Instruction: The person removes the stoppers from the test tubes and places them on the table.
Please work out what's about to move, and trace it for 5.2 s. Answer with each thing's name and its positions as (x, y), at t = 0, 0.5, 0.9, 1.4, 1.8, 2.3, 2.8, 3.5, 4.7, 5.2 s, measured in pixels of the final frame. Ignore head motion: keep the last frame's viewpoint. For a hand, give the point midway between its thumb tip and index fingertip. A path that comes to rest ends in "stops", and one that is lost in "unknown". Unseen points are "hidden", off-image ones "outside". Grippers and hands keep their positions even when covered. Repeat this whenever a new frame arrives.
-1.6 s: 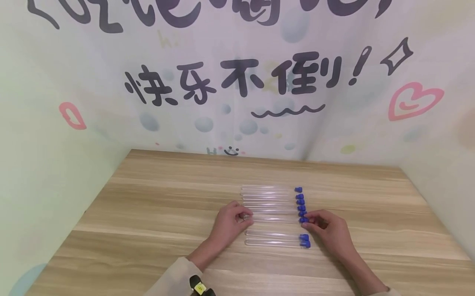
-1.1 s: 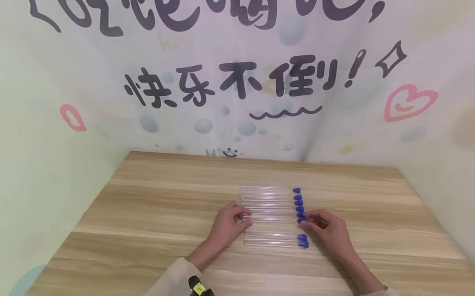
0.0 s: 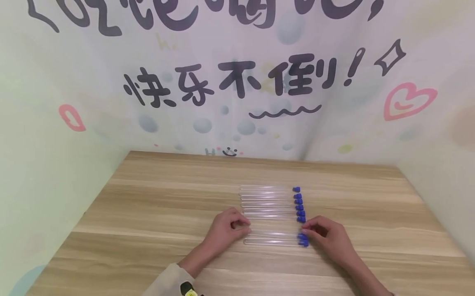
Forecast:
clear glass test tube: (272, 234) (272, 232) (272, 229) (273, 225) (275, 224) (275, 227) (276, 229) (276, 228) (273, 225) (271, 224)
blue stopper: (302, 237) (302, 237) (301, 233) (302, 228) (305, 224) stops

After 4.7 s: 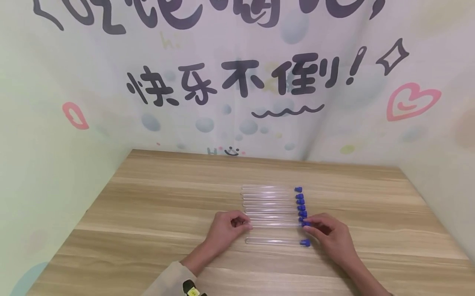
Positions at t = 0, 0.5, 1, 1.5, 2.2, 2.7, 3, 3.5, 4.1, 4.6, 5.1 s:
left hand: (251, 225) (250, 223) (251, 224) (252, 224) (250, 221) (252, 239) (252, 242) (252, 239) (253, 243) (251, 232) (252, 232)
right hand: (304, 225) (304, 225) (304, 226) (305, 226) (307, 221) (303, 242) stops

